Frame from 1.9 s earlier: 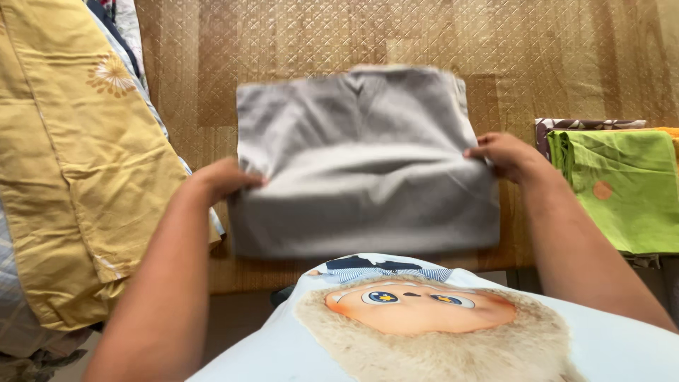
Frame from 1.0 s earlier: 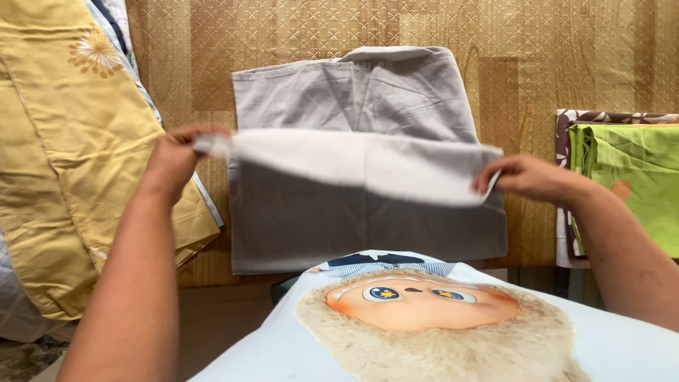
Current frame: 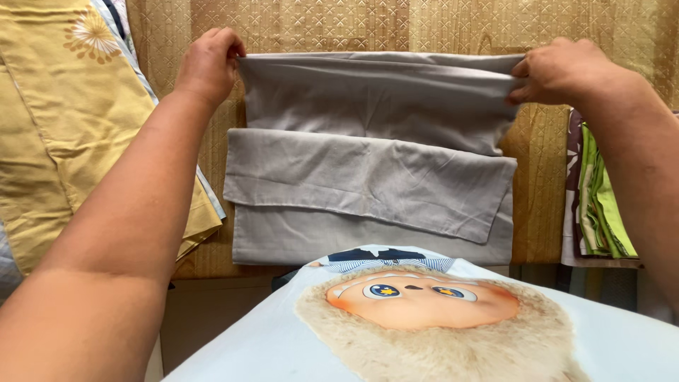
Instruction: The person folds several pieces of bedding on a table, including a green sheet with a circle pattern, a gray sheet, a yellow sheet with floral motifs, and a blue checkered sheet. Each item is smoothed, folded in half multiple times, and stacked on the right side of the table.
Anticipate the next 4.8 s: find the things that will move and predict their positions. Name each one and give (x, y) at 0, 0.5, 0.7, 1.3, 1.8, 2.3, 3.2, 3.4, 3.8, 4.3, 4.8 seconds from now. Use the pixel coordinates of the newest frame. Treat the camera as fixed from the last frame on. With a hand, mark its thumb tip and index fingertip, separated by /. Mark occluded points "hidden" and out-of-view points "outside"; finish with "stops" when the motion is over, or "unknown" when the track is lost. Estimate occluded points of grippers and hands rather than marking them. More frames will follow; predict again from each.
gray sheet: (371, 157) (374, 149) (373, 150) (372, 143) (369, 139) (372, 129) (377, 136) (377, 138) (376, 143) (378, 137) (374, 116)
left hand: (231, 54)/(237, 53) (267, 102)/(268, 95) (307, 230)/(307, 207) (260, 165)/(268, 153) (245, 69)/(243, 75) (239, 99)/(234, 104) (353, 173)/(350, 138) (302, 135)/(285, 101) (325, 109)/(316, 76) (334, 76)/(322, 37) unknown
right hand: (510, 102)/(514, 89) (472, 125)/(476, 121) (439, 241)/(441, 212) (470, 205)/(465, 193) (520, 53)/(495, 72) (507, 83)/(504, 88) (399, 172)/(404, 137) (473, 123)/(497, 95) (425, 109)/(437, 76) (425, 66)/(439, 32) (463, 26)/(476, 13)

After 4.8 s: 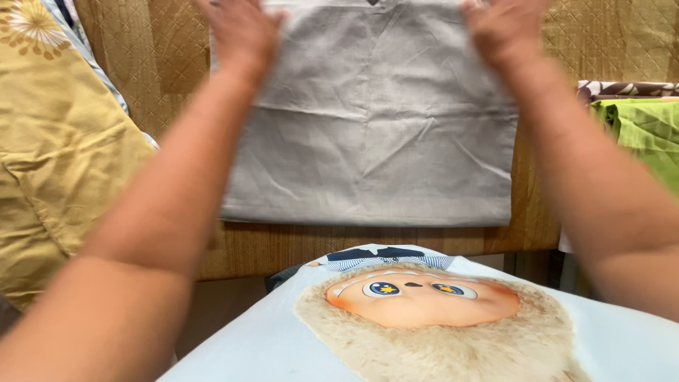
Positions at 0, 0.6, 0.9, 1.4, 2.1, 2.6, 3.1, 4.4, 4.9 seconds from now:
gray sheet: (367, 109) (365, 107) (369, 107) (367, 106) (364, 115) (360, 141) (359, 103) (371, 136) (368, 132)
right hand: (458, 12)/outside (399, 134)/(415, 97) (428, 166)/(441, 130) (379, 207)/(379, 167) (485, 213)/(479, 195) (515, 162)/(509, 158) (492, 83)/(488, 93) (509, 128)/(511, 146) (488, 116)/(511, 105)

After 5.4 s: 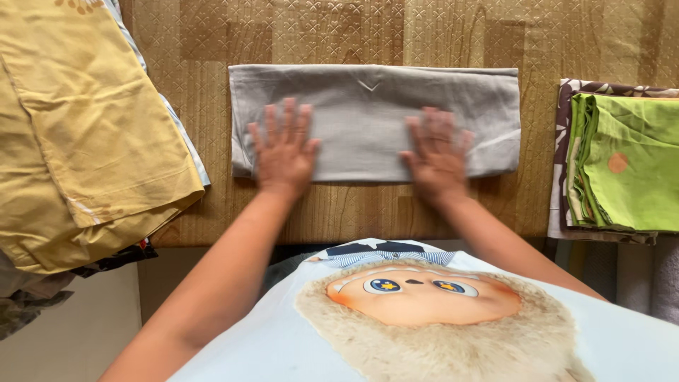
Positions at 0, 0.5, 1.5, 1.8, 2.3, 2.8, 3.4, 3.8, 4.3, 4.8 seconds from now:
left hand: (318, 139)/(307, 107) (235, 155)/(229, 157) (261, 154)/(250, 158) (267, 145)/(250, 146) (260, 145)/(246, 153) (266, 158)/(262, 156) (238, 149)/(240, 160) (258, 112)/(251, 97) (286, 95)/(273, 62) (256, 105)/(246, 82)
right hand: (402, 152)/(411, 116) (442, 145)/(461, 115) (442, 146)/(462, 116) (401, 147)/(415, 108) (373, 156)/(379, 120) (374, 156)/(380, 120) (374, 156)/(381, 120) (369, 154)/(376, 118) (473, 95)/(488, 68) (485, 104)/(493, 78)

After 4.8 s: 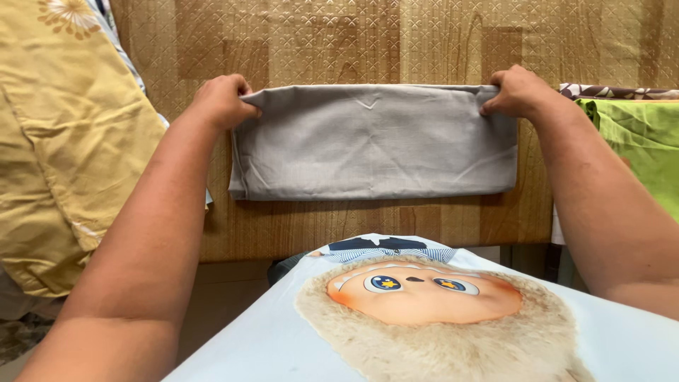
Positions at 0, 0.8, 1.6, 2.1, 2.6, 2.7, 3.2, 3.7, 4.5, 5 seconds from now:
gray sheet: (373, 142) (371, 32) (359, 112) (360, 118) (362, 132) (363, 133) (362, 127) (454, 68) (374, 90) (374, 94)
left hand: (258, 115)/(248, 93) (221, 64)/(226, 62) (335, 121)/(327, 89) (342, 106)/(340, 72) (283, 92)/(265, 61) (279, 90)/(259, 59) (258, 93)/(243, 75) (316, 116)/(308, 90) (346, 192)/(340, 150) (347, 196)/(352, 185)
right hand: (481, 112)/(488, 87) (532, 67)/(525, 65) (375, 134)/(387, 100) (377, 112)/(393, 76) (449, 98)/(466, 70) (450, 100)/(466, 73) (391, 93)/(401, 67) (515, 57)/(534, 62) (420, 165)/(434, 132) (384, 214)/(383, 181)

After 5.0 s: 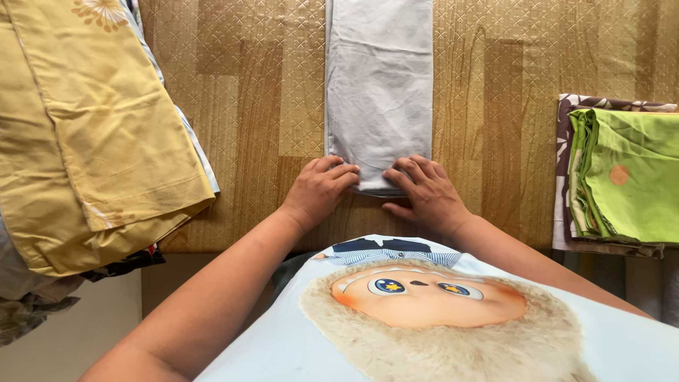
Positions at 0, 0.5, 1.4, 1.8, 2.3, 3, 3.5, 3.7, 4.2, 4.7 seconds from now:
gray sheet: (380, 87) (378, 85) (391, 88) (385, 83) (379, 109) (366, 111) (366, 124) (362, 127) (375, 119) (374, 122)
left hand: (350, 188)/(356, 178) (382, 114)/(377, 114) (346, 110)/(346, 110) (337, 118)/(333, 113) (339, 144)/(323, 139) (299, 112)/(288, 111) (367, 135)/(363, 98) (366, 138)/(352, 100) (321, 99)/(307, 77) (332, 156)/(313, 148)
right hand: (387, 207)/(387, 173) (411, 184)/(399, 175) (451, 26)/(436, 46) (438, 105)/(434, 107) (427, 128)/(429, 134) (418, 102)/(433, 93) (359, 117)/(363, 84) (364, 107)/(370, 73) (445, 62)/(445, 45) (427, 143)/(436, 140)

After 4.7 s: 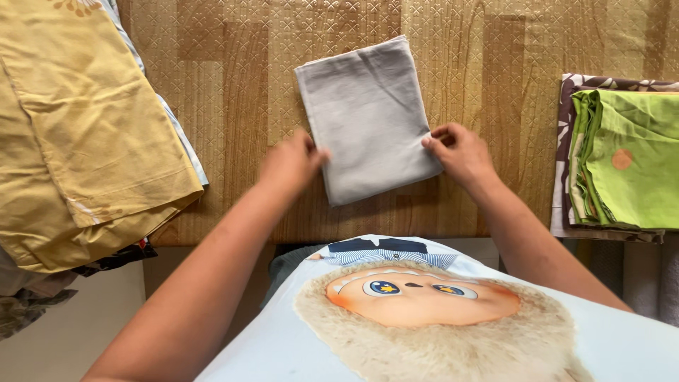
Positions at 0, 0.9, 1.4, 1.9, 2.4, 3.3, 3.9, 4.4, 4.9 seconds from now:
gray sheet: (369, 120) (376, 137) (390, 140) (382, 134) (360, 87) (363, 123) (374, 117) (373, 126) (373, 140)
left hand: (326, 156)/(307, 147) (316, 133)/(298, 126) (327, 136)/(314, 134) (338, 125)/(333, 115) (435, 137)/(433, 103) (357, 106)/(346, 70) (317, 130)/(298, 98) (324, 133)/(304, 127) (328, 156)/(326, 152)
right hand: (424, 142)/(433, 138) (439, 120)/(443, 120) (446, 107)/(454, 101) (450, 118)/(462, 105) (421, 88)/(403, 92) (388, 109)/(406, 78) (435, 137)/(453, 121) (430, 139)/(440, 133) (408, 172)/(434, 155)

